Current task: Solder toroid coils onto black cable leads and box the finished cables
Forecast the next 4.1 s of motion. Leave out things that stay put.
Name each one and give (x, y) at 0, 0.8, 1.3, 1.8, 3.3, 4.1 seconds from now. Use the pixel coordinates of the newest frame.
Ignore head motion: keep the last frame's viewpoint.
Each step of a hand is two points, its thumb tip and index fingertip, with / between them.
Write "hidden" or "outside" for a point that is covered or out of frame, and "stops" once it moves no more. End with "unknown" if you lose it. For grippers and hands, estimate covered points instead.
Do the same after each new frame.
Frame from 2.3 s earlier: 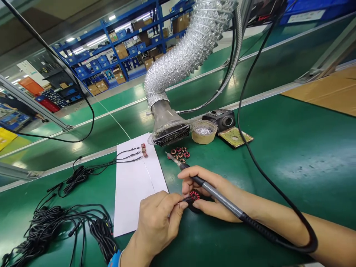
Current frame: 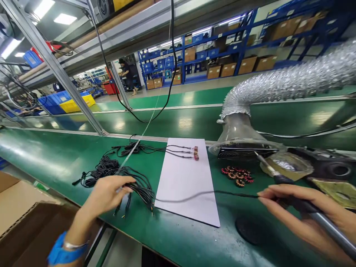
soldering iron with grey handle: (303, 205) (197, 165) (212, 173) (271, 187) (287, 236) (293, 234)
black cable with red toroid coil attached: (186, 199) (166, 156) (167, 154) (168, 150) stops
thin silver solder wire: (136, 145) (128, 124) (136, 128) hidden (206, 174) (210, 172)
left hand: (129, 187)/(134, 181) (125, 151)/(127, 146) (133, 150)/(133, 150) (241, 207)/(232, 220) (241, 224)/(242, 216) (251, 222)/(251, 239)
right hand: (266, 200)/(267, 187) (194, 159)/(186, 156) (204, 164)/(196, 161) (257, 182)/(262, 177) (256, 231)/(265, 215) (278, 229)/(269, 217)

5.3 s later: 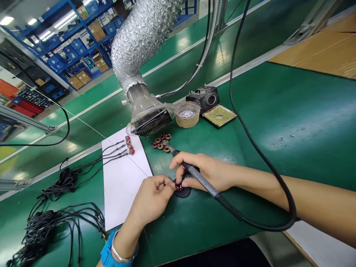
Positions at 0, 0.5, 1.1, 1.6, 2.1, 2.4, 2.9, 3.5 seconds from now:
soldering iron with grey handle: (196, 174) (189, 190) (192, 195) (192, 181) stops
thin silver solder wire: (136, 165) (136, 166) (136, 166) (138, 163) (140, 161) (141, 158) (140, 157) (141, 155)
left hand: (173, 183)/(173, 193) (174, 190)/(173, 199) (175, 193)/(175, 203) (172, 183)/(171, 192) (169, 189)/(171, 181) (168, 188)/(173, 185) (165, 189)/(171, 184) (170, 186)/(172, 186)
right hand: (184, 183)/(174, 170) (186, 182)/(168, 181) (187, 188)/(169, 187) (187, 183)/(173, 179) (188, 183)/(174, 179) (185, 182)/(172, 179) (190, 185)/(173, 172) (186, 182)/(172, 175)

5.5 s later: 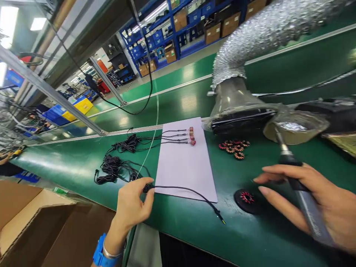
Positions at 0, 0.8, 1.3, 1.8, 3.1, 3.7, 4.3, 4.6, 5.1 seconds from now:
soldering iron with grey handle: hidden (308, 208) (289, 193) (285, 191) (287, 204) (266, 205) (276, 212) (272, 211) outside
black cable with stripped leads: (172, 188) (174, 179) (177, 175) (180, 173) (181, 176) (179, 176) (178, 178) (178, 179) (175, 182)
thin silver solder wire: (151, 145) (180, 105) (180, 105) (205, 146) (211, 150) (207, 154) (200, 155) stops
left hand: (150, 189)/(153, 182) (247, 191)/(238, 193) (231, 181)/(238, 187) (235, 183)/(236, 191) (240, 189)/(231, 198) (236, 195)/(241, 203) (236, 196)/(231, 200) (234, 190)/(227, 194) (231, 188)/(232, 192)

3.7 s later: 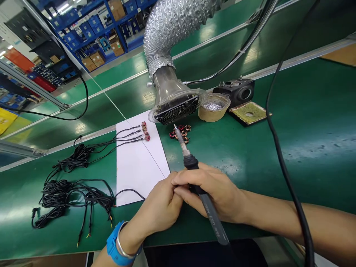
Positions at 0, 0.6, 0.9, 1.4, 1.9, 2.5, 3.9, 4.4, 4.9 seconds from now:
soldering iron with grey handle: (202, 193) (210, 195) (208, 194) (257, 192) (273, 185) (266, 183) (270, 209) (217, 197) (218, 195)
left hand: (185, 186)/(190, 192) (185, 187)/(183, 192) (183, 181)/(179, 188) (182, 179)/(183, 183) (184, 176)/(185, 181) (187, 175)/(187, 182) (188, 175)/(188, 183) (189, 178)/(189, 192) (190, 178)/(189, 190)
right hand: (182, 189)/(178, 187) (203, 184)/(183, 189) (196, 182)/(182, 184) (220, 172)/(204, 161) (234, 177)/(226, 173) (232, 176)/(224, 174) (237, 197)/(224, 182) (199, 181)/(187, 182) (201, 181)/(189, 177)

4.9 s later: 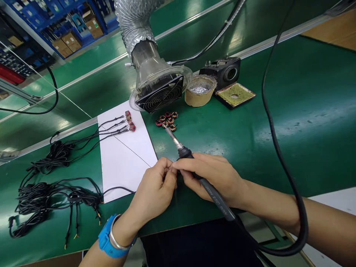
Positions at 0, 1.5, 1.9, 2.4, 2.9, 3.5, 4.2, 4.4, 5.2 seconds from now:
soldering iron with grey handle: (203, 182) (268, 187) (266, 197) (271, 200) (258, 185) (205, 180) (208, 179) (209, 178) (280, 172)
black cable with stripped leads: (118, 187) (121, 190) (121, 190) (121, 190) (121, 189) (120, 190) (122, 194) (123, 196) (126, 192)
left hand: (176, 167)/(175, 179) (175, 167)/(176, 176) (176, 167)/(175, 176) (175, 167)/(175, 176) (176, 167)/(176, 178) (178, 169)/(178, 182) (179, 166)/(178, 179) (182, 165)/(182, 179) (181, 155)/(177, 167)
right hand: (186, 169)/(175, 166) (230, 181)/(217, 173) (227, 189)/(213, 181) (232, 191)/(216, 181) (217, 168)/(209, 160) (186, 169)/(174, 171) (191, 171)/(178, 169) (193, 170)/(179, 168) (236, 166)/(225, 153)

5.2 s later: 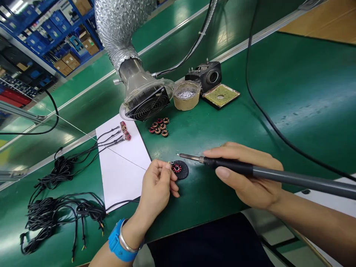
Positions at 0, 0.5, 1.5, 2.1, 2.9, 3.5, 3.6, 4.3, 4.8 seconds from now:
soldering iron with grey handle: (253, 171) (249, 173) (253, 182) (256, 181) (222, 129) (200, 171) (201, 167) (182, 161) (179, 163)
black cable with stripped leads: (122, 201) (124, 200) (125, 198) (124, 199) (120, 199) (118, 201) (117, 201) (96, 202) (98, 201)
red toroid coil: (176, 168) (177, 168) (177, 168) (178, 168) (175, 169) (179, 170) (181, 169) (166, 171) (168, 174)
thin silver solder wire: (128, 160) (131, 161) (132, 162) (132, 160) (135, 160) (135, 161) (135, 161) (113, 156) (116, 155)
left hand: (172, 161)/(171, 172) (175, 164)/(174, 173) (175, 166)/(175, 175) (174, 167)/(175, 176) (179, 180)/(174, 165) (177, 179)/(176, 167) (177, 179)/(176, 166) (153, 178)/(156, 178) (157, 182)/(161, 182)
right hand: (218, 168)/(205, 158) (217, 172)/(209, 168) (222, 180)/(210, 174) (223, 177)/(211, 172) (204, 123)/(192, 121) (185, 170)/(180, 169) (187, 171)/(183, 166) (164, 183)/(159, 159) (167, 187)/(157, 161)

